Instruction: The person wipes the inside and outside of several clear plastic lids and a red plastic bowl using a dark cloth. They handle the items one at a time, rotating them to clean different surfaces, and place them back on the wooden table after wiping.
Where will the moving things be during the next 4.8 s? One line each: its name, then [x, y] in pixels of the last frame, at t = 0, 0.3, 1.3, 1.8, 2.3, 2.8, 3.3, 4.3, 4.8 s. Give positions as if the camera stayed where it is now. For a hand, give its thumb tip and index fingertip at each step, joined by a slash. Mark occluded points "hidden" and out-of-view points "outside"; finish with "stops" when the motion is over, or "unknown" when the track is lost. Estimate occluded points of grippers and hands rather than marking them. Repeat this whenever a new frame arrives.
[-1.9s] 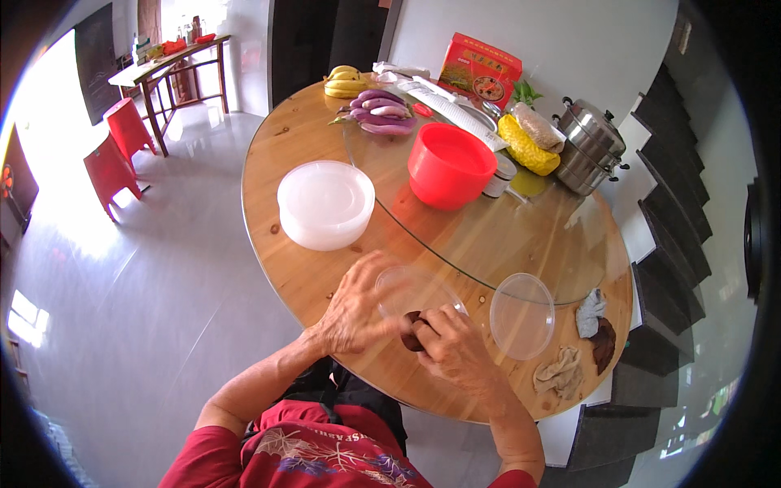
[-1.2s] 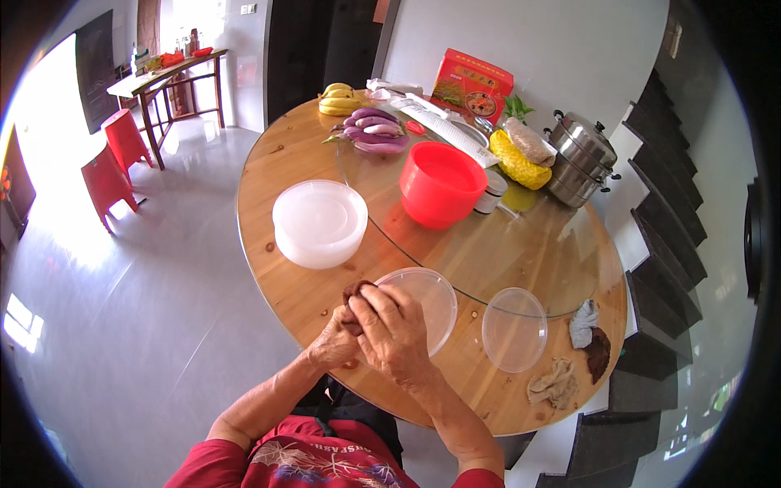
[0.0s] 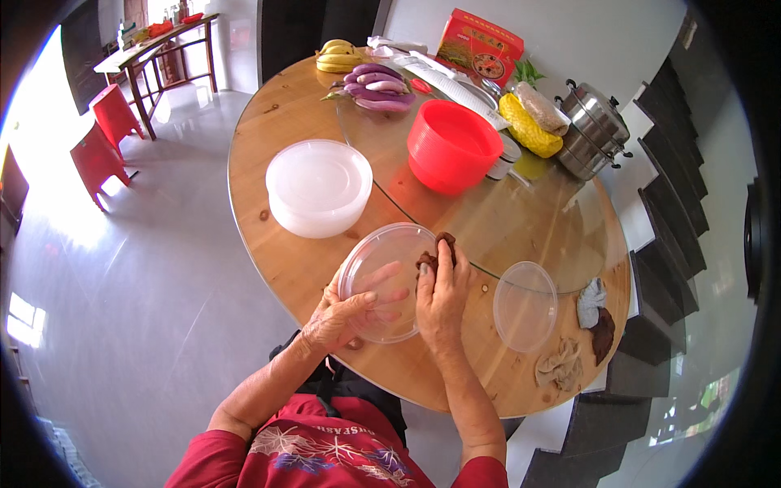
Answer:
clear round plastic lid: [393, 282] [410, 282] [383, 290] [394, 294] [408, 294] [395, 296] [398, 281] [399, 307] [388, 288]
dark brown wiping cloth: [437, 254] [367, 286] [435, 264] [401, 338] [363, 306] [446, 249] [352, 303] [452, 307] [451, 300]
left hand: [372, 294]/[371, 249] [349, 273]/[385, 255] [345, 306]/[354, 260] [341, 322]/[349, 271] [333, 296]/[373, 269] [330, 292]/[370, 268] [315, 267]/[364, 247] [394, 308]/[396, 282] [348, 256]/[352, 254]
right hand: [420, 268]/[440, 241] [374, 315]/[378, 283] [426, 291]/[436, 257] [390, 362]/[386, 348] [366, 342]/[360, 312] [439, 270]/[451, 239] [357, 336]/[346, 312] [443, 328]/[438, 287] [447, 296]/[443, 271]

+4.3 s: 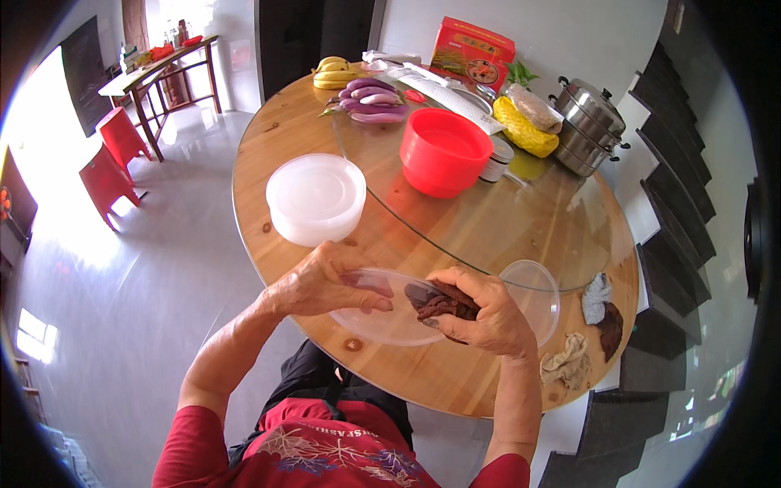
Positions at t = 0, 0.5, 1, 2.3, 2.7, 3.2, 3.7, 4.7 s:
clear round plastic lid: [390, 306] [380, 289] [396, 273] [391, 259] [389, 275] [332, 163] [318, 185] [316, 189]
dark brown wiping cloth: [442, 304] [442, 298] [460, 255] [365, 290] [441, 256] [433, 288] [418, 294] hidden
left hand: [385, 307]/[387, 282] [341, 260]/[345, 258] [347, 264]/[360, 253] [329, 263]/[358, 252] [330, 267]/[360, 262] [308, 222]/[311, 203] [316, 219]/[321, 209] [445, 271]/[442, 260]
right hand: [434, 325]/[427, 285] [438, 294]/[434, 271] [454, 261]/[465, 238] [359, 324]/[352, 294] [434, 273]/[444, 247] [429, 300]/[435, 281] [417, 309]/[420, 289] [388, 324]/[391, 307]

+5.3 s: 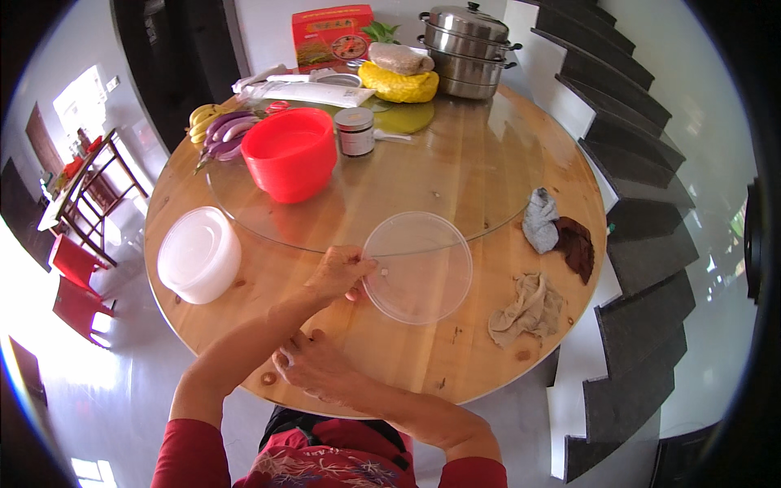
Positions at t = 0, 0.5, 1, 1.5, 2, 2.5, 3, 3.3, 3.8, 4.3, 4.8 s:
clear round plastic lid: [417, 267] [288, 323] [283, 333] [279, 333] [287, 332] [280, 331] [280, 327] [287, 328] [283, 328] [280, 329] [275, 323]
dark brown wiping cloth: hidden [320, 288] [263, 336] [308, 294] [290, 289] [271, 298] [279, 354] [275, 339] [327, 310] [323, 314] [289, 364]
left hand: [373, 261]/[372, 270] [253, 294]/[267, 298] [253, 315]/[265, 311] [254, 312]/[268, 313] [258, 310]/[271, 305] [244, 307]/[268, 306] [251, 305]/[269, 305] [263, 313]/[269, 308] [257, 315]/[268, 311] [255, 314]/[266, 310] [249, 312]/[261, 311]
right hand: [293, 370]/[284, 354] [319, 309]/[317, 280] [280, 347]/[262, 326] [316, 309]/[312, 293] [299, 301]/[295, 286] [281, 312]/[270, 293] [297, 365]/[273, 360] [295, 342]/[275, 329] [339, 327]/[337, 318] [332, 323]/[333, 321] [302, 371]/[297, 363]

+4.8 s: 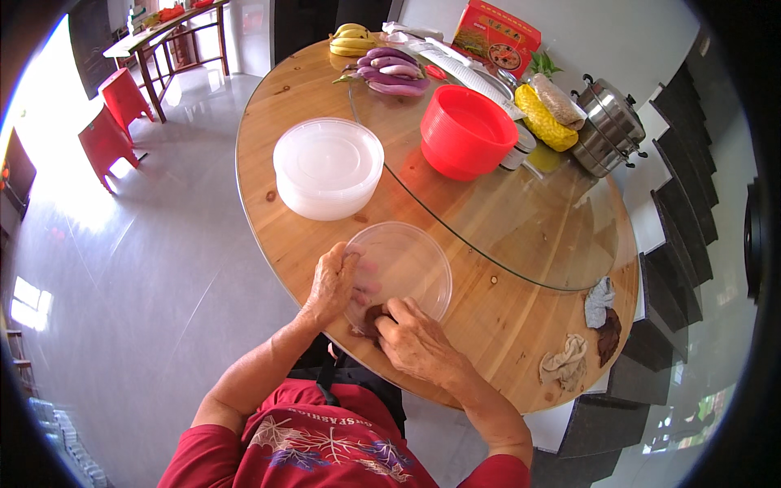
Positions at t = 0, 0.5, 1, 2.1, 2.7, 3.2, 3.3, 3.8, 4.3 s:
clear round plastic lid: [395, 279] [392, 285] [395, 292] [415, 257] [438, 251] [409, 286] [411, 285] [399, 287] [409, 279]
dark brown wiping cloth: [375, 321] [409, 262] [360, 288] [454, 299] [519, 278] [446, 234] [452, 241] [414, 249] [383, 266]
left hand: [357, 252]/[364, 255] [361, 250]/[368, 254] [358, 242]/[366, 258] [376, 258]/[361, 223] [433, 297]/[445, 243] [401, 316]/[400, 246] [404, 314]/[404, 247] [389, 313]/[396, 257] [378, 309]/[387, 251]
right hand: [386, 333]/[384, 323] [416, 274]/[414, 258] [363, 295]/[359, 268] [454, 280]/[448, 277] [525, 274]/[520, 257] [433, 256]/[451, 221] [437, 251]/[456, 220] [421, 266]/[431, 227] [401, 286]/[397, 255]

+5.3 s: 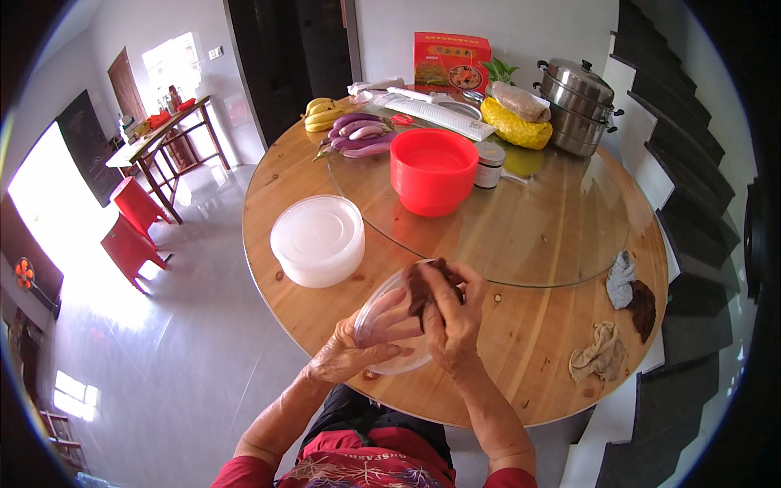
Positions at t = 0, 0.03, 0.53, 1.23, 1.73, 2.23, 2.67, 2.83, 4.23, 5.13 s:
clear round plastic lid: [399, 318] [398, 318] [408, 315] [389, 313] [372, 304] [369, 311] [382, 322] [379, 325] [393, 331] [405, 339]
dark brown wiping cloth: [428, 288] [434, 287] [375, 310] [374, 309] [432, 333] [418, 299] [426, 314] [423, 318] [396, 331] [372, 323]
left hand: [395, 352]/[397, 294] [395, 352]/[397, 292] [390, 350]/[391, 321] [375, 353]/[358, 286] [352, 340]/[328, 282] [351, 341]/[331, 287] [358, 327]/[354, 294] [352, 323]/[353, 297] [347, 313]/[372, 302] [353, 314]/[382, 308]
right hand: [429, 296]/[424, 270] [436, 291]/[431, 266] [378, 328]/[367, 302] [380, 321]/[376, 288] [434, 334]/[439, 306] [420, 314]/[413, 286] [431, 317]/[425, 298] [428, 325]/[419, 306] [388, 303]/[385, 298] [370, 330]/[364, 308]

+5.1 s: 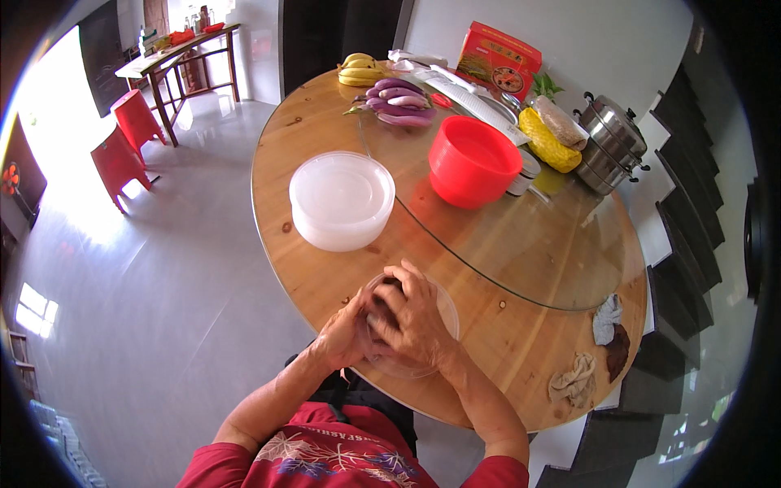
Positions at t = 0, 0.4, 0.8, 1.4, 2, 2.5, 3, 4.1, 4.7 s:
clear round plastic lid: [409, 325] [409, 322] [408, 320] [407, 315] [404, 317] [406, 312] [406, 266] [340, 197] [335, 189]
dark brown wiping cloth: [386, 303] [411, 270] [383, 265] [391, 340] [368, 269] [383, 358] [456, 330] [448, 332] [441, 330]
left hand: [364, 287]/[391, 287] [364, 285]/[389, 283] [363, 286]/[385, 274] [364, 290]/[380, 276] [346, 278]/[382, 272] [367, 290]/[386, 276] [380, 292]/[395, 262] [370, 240]/[374, 201] [467, 183]/[470, 173]
right hand: [380, 309]/[383, 285] [410, 274]/[413, 258] [392, 277]/[389, 257] [406, 351]/[399, 319] [374, 285]/[372, 260] [392, 379]/[377, 361] [461, 341]/[456, 319] [452, 350]/[448, 326] [441, 351]/[441, 323]

